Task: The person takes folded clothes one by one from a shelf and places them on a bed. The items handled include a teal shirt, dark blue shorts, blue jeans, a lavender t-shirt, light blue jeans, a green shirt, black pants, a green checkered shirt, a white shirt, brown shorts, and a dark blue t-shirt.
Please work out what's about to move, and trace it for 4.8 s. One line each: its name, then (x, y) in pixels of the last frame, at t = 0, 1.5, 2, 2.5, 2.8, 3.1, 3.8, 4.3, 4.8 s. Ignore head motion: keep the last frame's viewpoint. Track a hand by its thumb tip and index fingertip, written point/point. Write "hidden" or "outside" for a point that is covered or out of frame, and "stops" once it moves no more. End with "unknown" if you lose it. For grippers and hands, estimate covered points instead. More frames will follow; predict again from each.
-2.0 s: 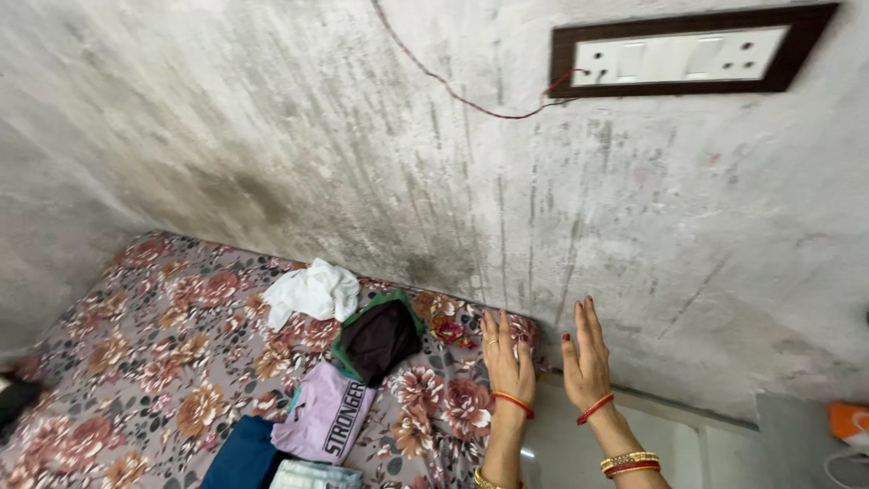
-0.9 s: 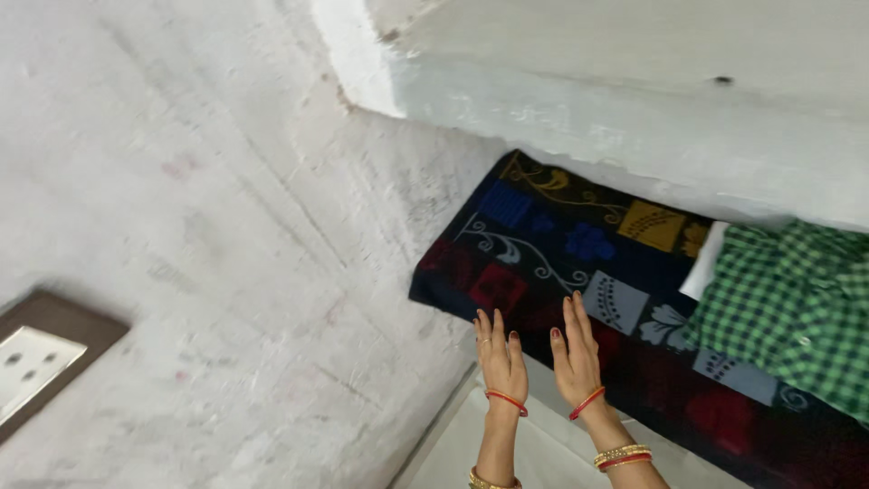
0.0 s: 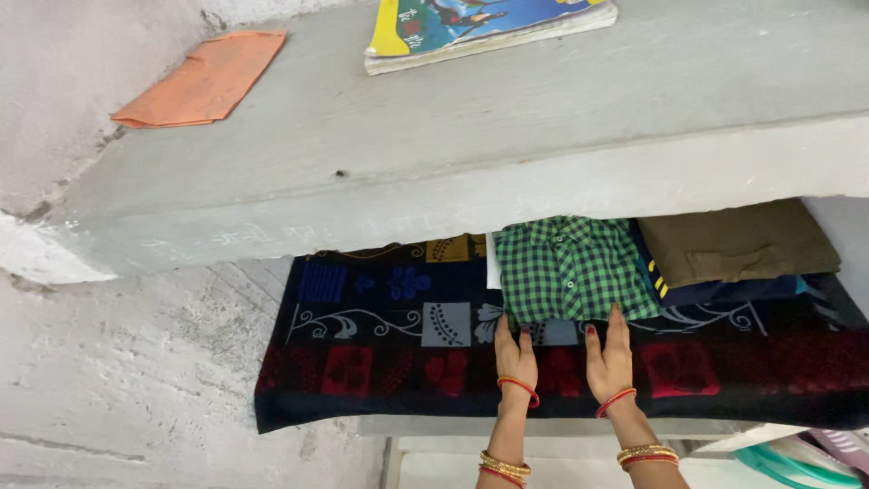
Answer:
green checkered shirt: (570, 269) (559, 318) (497, 317) (366, 355) (282, 420) outside outside outside outside
left hand: (523, 331)/(503, 314) (464, 317)/(485, 305) (419, 332)/(432, 320) (293, 391)/(307, 369) (204, 479)/(220, 451) outside outside outside outside
right hand: (592, 330)/(616, 304) (609, 303)/(602, 306) (553, 299)/(546, 288) (407, 312)/(409, 303) (323, 365)/(325, 354) (233, 441)/(232, 433) outside outside outside

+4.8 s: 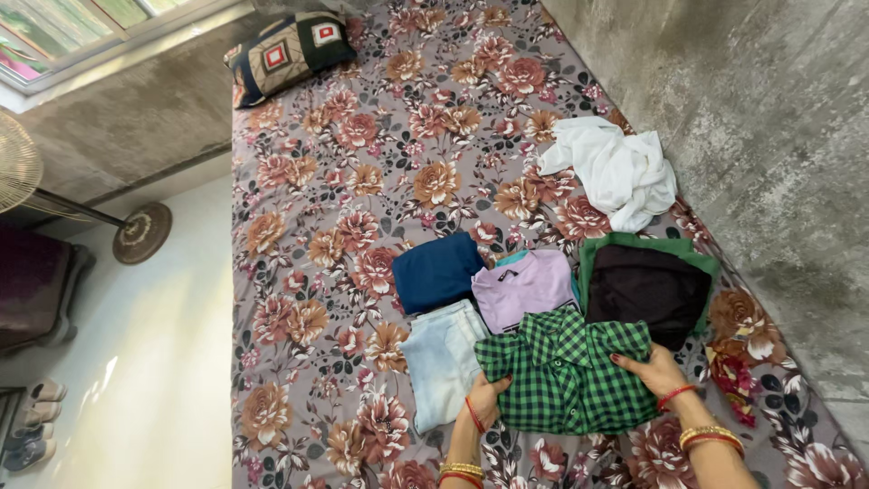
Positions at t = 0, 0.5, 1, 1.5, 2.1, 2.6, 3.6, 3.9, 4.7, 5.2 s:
green checkered shirt: (566, 374) (564, 358) (560, 356) (558, 339) stops
left hand: (510, 380)/(513, 365) (503, 366)/(507, 337) (505, 355)/(490, 329) (532, 346)/(518, 316) (571, 346)/(560, 314) (661, 408)/(663, 364) outside outside unknown
right hand: (613, 355)/(616, 346) (614, 341)/(631, 326) (606, 343)/(637, 322) (588, 338)/(617, 317) (619, 360)/(649, 334) (724, 446)/(780, 427) outside unknown

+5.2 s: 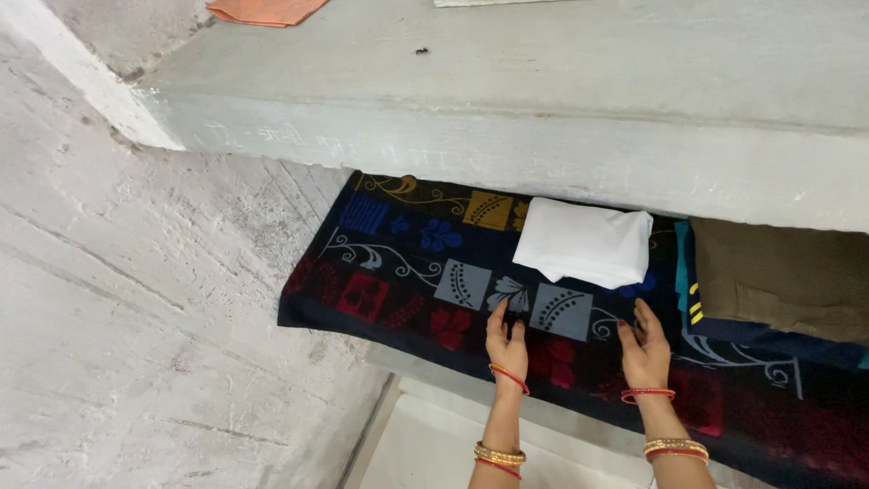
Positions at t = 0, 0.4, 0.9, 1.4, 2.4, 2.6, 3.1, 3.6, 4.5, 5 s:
folded white shirt: (584, 243) (584, 243) (575, 238) (574, 241) (492, 276) (466, 283) (328, 363) outside outside outside
left hand: (519, 323)/(506, 300) (536, 271)/(511, 255) (540, 227)/(535, 226) (543, 244)/(547, 236) (459, 304)/(458, 281) (432, 315)/(430, 288) (302, 413)/(293, 386) outside outside outside
right hand: (623, 323)/(640, 300) (637, 289)/(664, 276) (614, 228)/(617, 228) (612, 244)/(612, 231) (533, 293)/(531, 269) (509, 299)/(506, 271) (380, 362)/(371, 333) outside outside outside

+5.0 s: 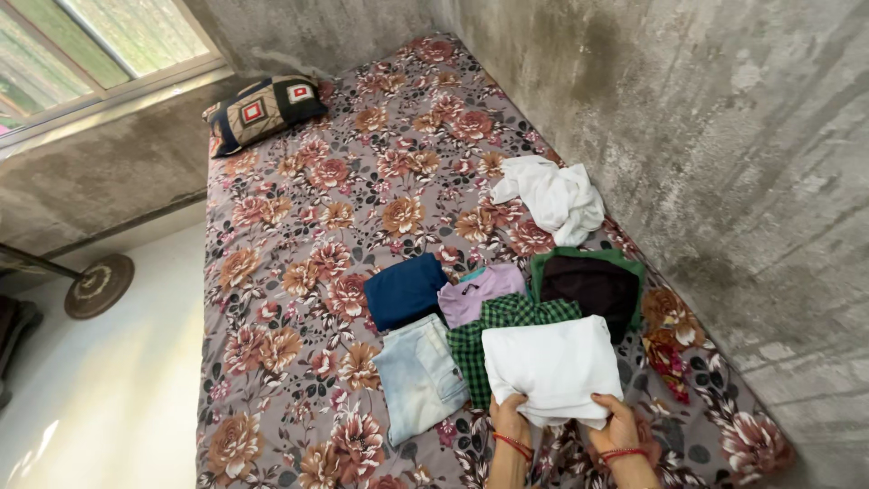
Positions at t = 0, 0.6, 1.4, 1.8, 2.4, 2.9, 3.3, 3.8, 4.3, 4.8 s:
folded white shirt: (551, 368) (529, 382) stops
left hand: (522, 397)/(508, 373) (504, 403)/(476, 391) (523, 395)/(500, 367) (546, 396)/(529, 360) outside/(714, 473) outside unknown
right hand: (594, 393)/(593, 372) (563, 391)/(572, 369) (582, 392)/(598, 361) (612, 420)/(636, 384) outside outside unknown

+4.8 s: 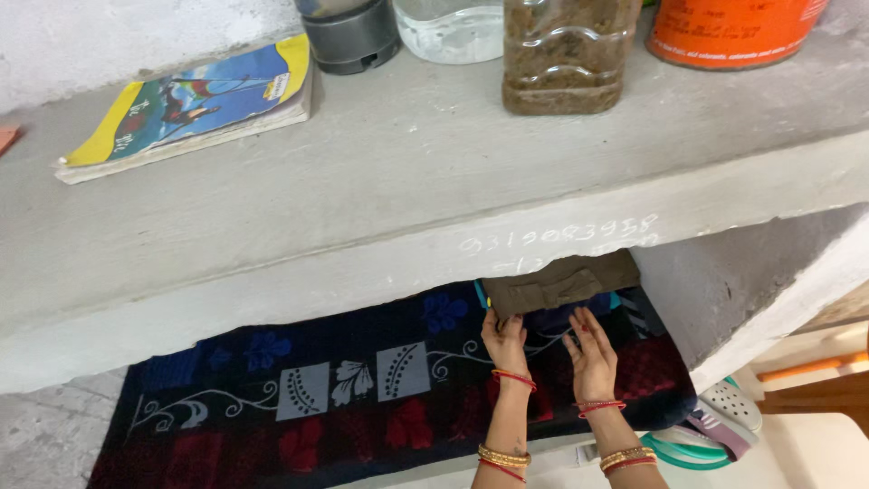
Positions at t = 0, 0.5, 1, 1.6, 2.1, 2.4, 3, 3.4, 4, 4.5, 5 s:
folded brown shorts: (559, 285) (582, 270) (567, 303) (500, 353) outside outside hidden hidden hidden hidden hidden
left hand: (515, 318)/(497, 306) (530, 270)/(522, 261) (519, 328)/(511, 307) (448, 406)/(425, 374) outside outside unknown
right hand: (584, 330)/(584, 311) (590, 291)/(567, 288) (616, 296)/(576, 302) (557, 345)/(528, 326) (404, 476)/(384, 452) outside outside unknown

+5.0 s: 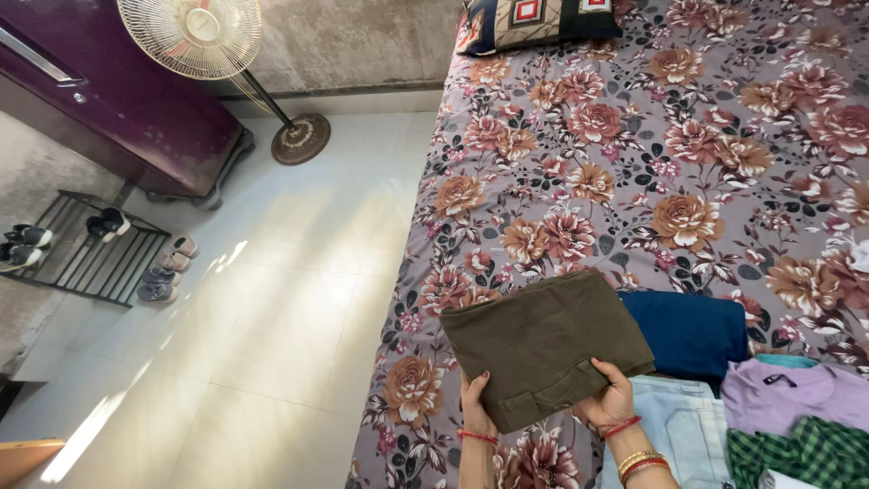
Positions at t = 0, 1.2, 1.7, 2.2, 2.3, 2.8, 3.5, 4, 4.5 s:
folded brown shorts: (546, 348) (544, 326) (534, 343) (534, 343) (534, 343) (534, 343) hidden hidden hidden
left hand: (485, 374)/(476, 353) (507, 362)/(484, 344) (530, 373)/(521, 351) (598, 389)/(592, 358) (625, 417)/(617, 383) outside outside unknown
right hand: (598, 363)/(584, 357) (600, 350)/(606, 351) (603, 360)/(609, 344) (682, 416)/(690, 386) (731, 461)/(740, 426) outside unknown

